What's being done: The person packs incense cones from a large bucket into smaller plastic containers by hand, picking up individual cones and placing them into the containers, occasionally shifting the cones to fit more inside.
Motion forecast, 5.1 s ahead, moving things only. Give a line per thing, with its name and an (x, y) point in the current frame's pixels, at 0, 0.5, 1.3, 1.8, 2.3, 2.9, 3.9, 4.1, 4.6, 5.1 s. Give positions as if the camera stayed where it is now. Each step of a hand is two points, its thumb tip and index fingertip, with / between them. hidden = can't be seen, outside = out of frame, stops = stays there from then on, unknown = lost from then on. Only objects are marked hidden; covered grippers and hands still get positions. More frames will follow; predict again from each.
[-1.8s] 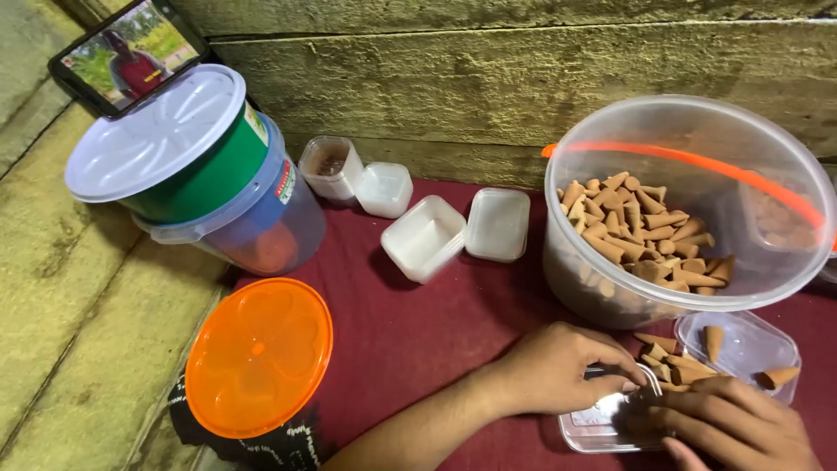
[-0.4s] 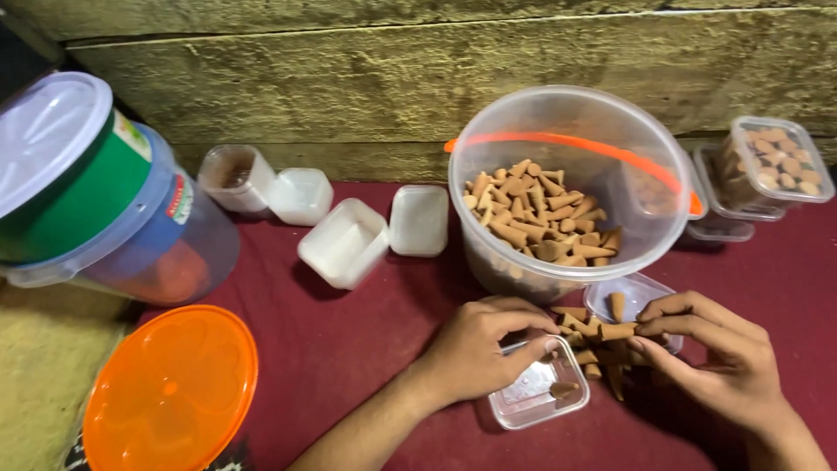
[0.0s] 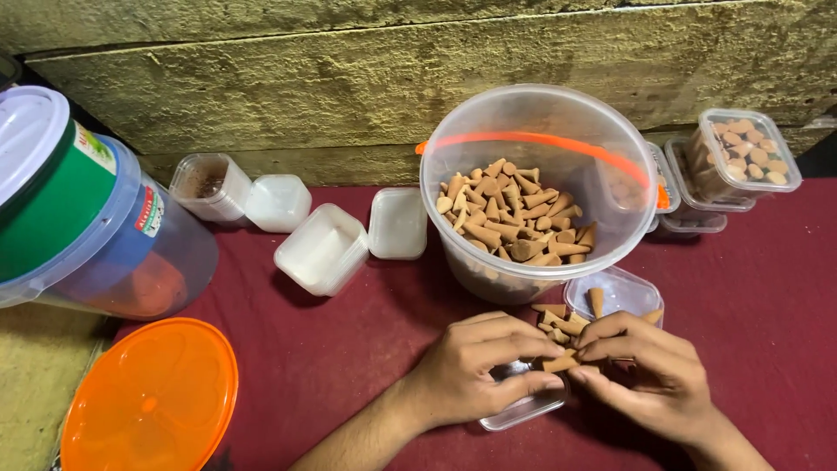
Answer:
brown incense cone: (560, 364) (530, 355) hidden hidden hidden hidden hidden hidden hidden hidden
tan incense cone: hidden hidden (590, 330) (587, 353) (576, 373) (546, 385) (551, 391) stops
left hand: (551, 384)/(555, 357) (517, 345)/(543, 328) (530, 377)/(537, 374) (542, 378)/(545, 355) (549, 385)/(552, 377) (512, 359)/(512, 348) (509, 359)/(511, 346) (506, 360)/(510, 348) (515, 364)/(518, 345) (507, 350)/(513, 343)
right hand: (576, 376)/(585, 360) (600, 350)/(608, 314) (591, 347)/(593, 320) (586, 368)/(589, 343) (576, 387)/(574, 367) (560, 405)/(560, 386) (565, 393)/(551, 379) (588, 345)/(583, 333) (604, 315)/(611, 293) (616, 323)/(613, 291)

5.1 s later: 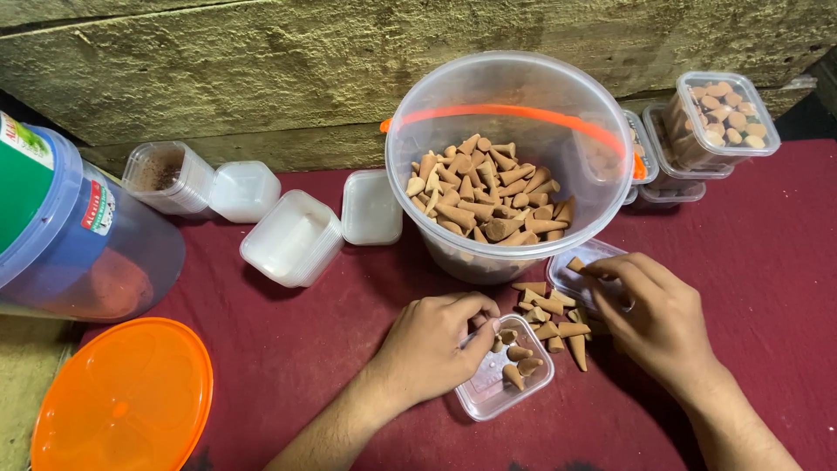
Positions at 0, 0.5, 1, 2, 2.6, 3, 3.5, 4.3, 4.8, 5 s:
brown incense cone: (579, 266) (515, 354) hidden hidden hidden hidden hidden hidden hidden hidden
left hand: (487, 331)/(493, 323) (486, 340)/(497, 329) (490, 338)/(497, 324) (502, 323)/(486, 326) stops
right hand: (596, 295)/(593, 264) (564, 378)/(533, 358) (532, 388)/(510, 363) (599, 329)/(581, 302) (600, 324)/(590, 306) (601, 322)/(591, 300) (597, 321)/(598, 312) (589, 326)/(591, 321) stops

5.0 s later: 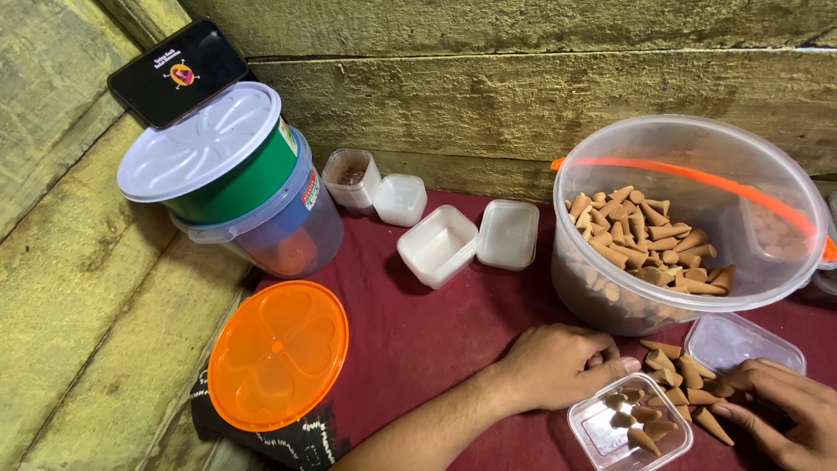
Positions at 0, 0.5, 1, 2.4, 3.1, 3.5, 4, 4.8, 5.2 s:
small clear plastic container: (630, 423) (630, 423) (630, 423) (638, 444) (655, 445) (669, 459) (659, 451) stops
pale incense cone: hidden hidden hidden hidden (728, 413) (715, 422) (669, 423) (658, 435) (658, 433)
left hand: (627, 368)/(603, 369) (631, 370)/(606, 372) (631, 370)/(607, 372) (645, 394)/(652, 390) (659, 420)/(674, 395) (675, 422)/(695, 417) (644, 413)/(674, 404) (613, 425)/(682, 426) (620, 420)/(676, 421)
right hand: (716, 412)/(720, 405) (732, 426)/(717, 387) (745, 413)/(733, 393) (778, 416)/(771, 399) (748, 434)/(754, 419) (737, 442)/(745, 426) (762, 372)/(755, 359) (742, 382)/(736, 365) (711, 406)/(685, 365)

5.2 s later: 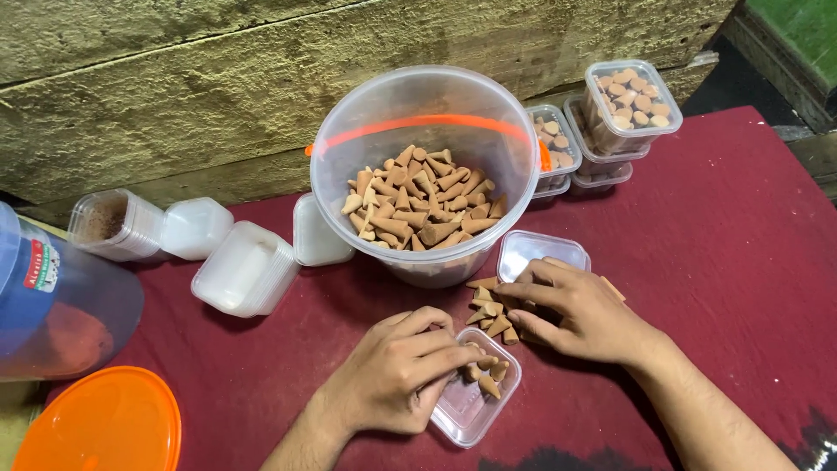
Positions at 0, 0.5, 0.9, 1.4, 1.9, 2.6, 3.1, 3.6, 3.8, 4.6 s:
tan incense cone: hidden hidden (508, 319) (498, 365) (490, 362) (470, 375) (471, 386) (471, 371) stops
left hand: (442, 373)/(479, 355) (454, 359)/(468, 347) (474, 353)/(475, 333) (491, 373)/(494, 355) (477, 369)/(486, 359) (465, 376)/(468, 366) (467, 394)/(470, 387) (454, 390)/(467, 381) (453, 392)/(466, 381) (461, 397)/(468, 391)
right hand: (520, 318)/(495, 290) (523, 317)/(516, 303) (530, 323)/(526, 318) (521, 372)/(521, 363) (526, 334)/(522, 329) (513, 340)/(506, 324) (513, 338)/(516, 326) stops

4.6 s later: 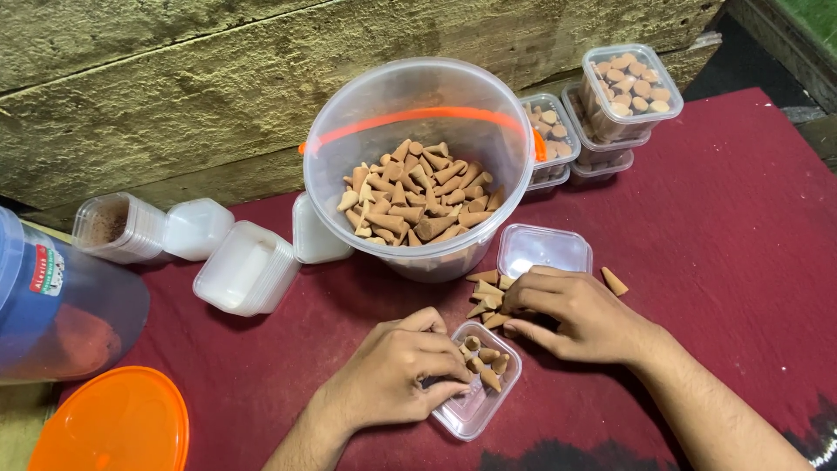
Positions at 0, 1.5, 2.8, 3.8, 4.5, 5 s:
tan incense cone: hidden (500, 355) (475, 389) stops
left hand: (460, 391)/(466, 384) (481, 376)/(494, 372) (463, 389)/(480, 388) (475, 402)/(480, 388) (467, 359)/(465, 361) (453, 336)/(451, 343)
right hand: (515, 329)/(516, 318) (516, 365)/(513, 348) (527, 290)/(519, 276) (517, 300)/(517, 283) (515, 302)/(515, 297) (516, 302)/(507, 289)

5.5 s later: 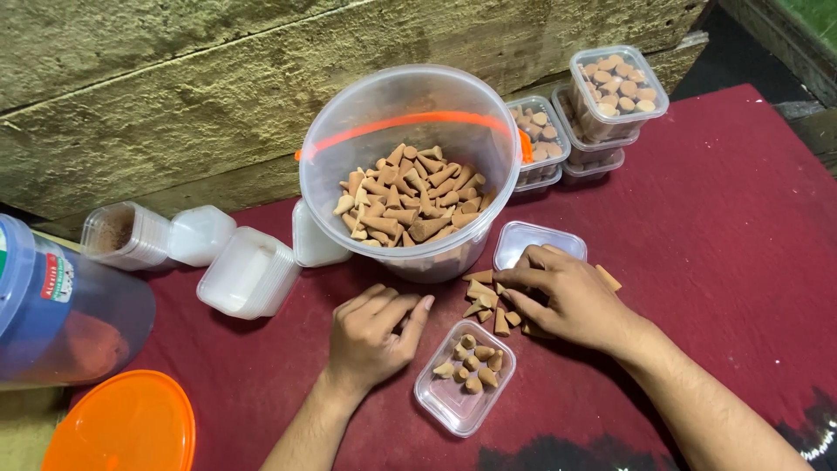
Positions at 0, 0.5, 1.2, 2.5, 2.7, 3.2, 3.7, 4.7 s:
left hand: (420, 297)/(418, 304) (429, 295)/(427, 302) (433, 309)/(431, 297) (433, 307)/(432, 305) (438, 312)/(435, 310) (423, 317)/(432, 302) stops
right hand: (514, 294)/(497, 278) (512, 293)/(509, 281) (520, 297)/(507, 278) (467, 325)/(462, 302) (469, 321)/(458, 303) (476, 310)/(459, 294) (476, 312)/(459, 297) (471, 320)/(460, 301)

